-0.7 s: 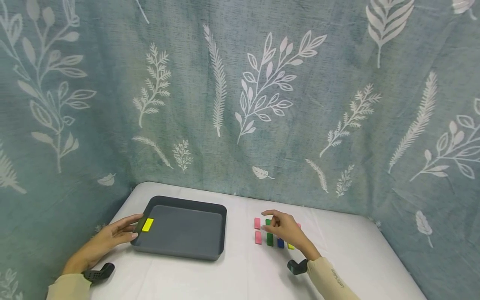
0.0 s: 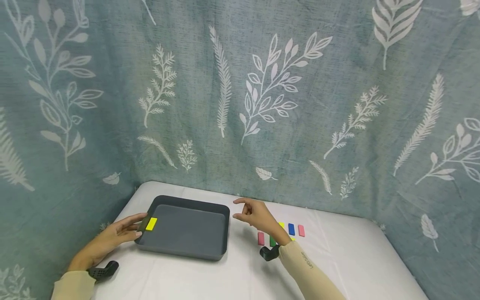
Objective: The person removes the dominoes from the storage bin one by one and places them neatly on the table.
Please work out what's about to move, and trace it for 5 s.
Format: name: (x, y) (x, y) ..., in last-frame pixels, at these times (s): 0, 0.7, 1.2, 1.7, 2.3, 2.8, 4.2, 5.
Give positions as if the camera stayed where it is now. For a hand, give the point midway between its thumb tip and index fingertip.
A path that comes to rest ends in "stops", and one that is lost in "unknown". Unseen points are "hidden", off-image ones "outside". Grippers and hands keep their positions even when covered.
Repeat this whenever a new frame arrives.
right hand: (239, 208) (207, 205) (191, 207) (183, 209) (173, 214) (167, 215) stops

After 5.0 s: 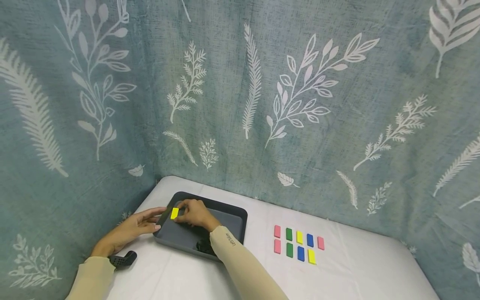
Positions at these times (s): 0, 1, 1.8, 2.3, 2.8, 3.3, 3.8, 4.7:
yellow domino: (175, 213) (190, 207) (216, 210) (233, 212) (252, 218) (271, 227) (289, 236) (318, 254)
right hand: (184, 212) (198, 206) (224, 209) (240, 212) (258, 217) (277, 226) (295, 235) (323, 251)

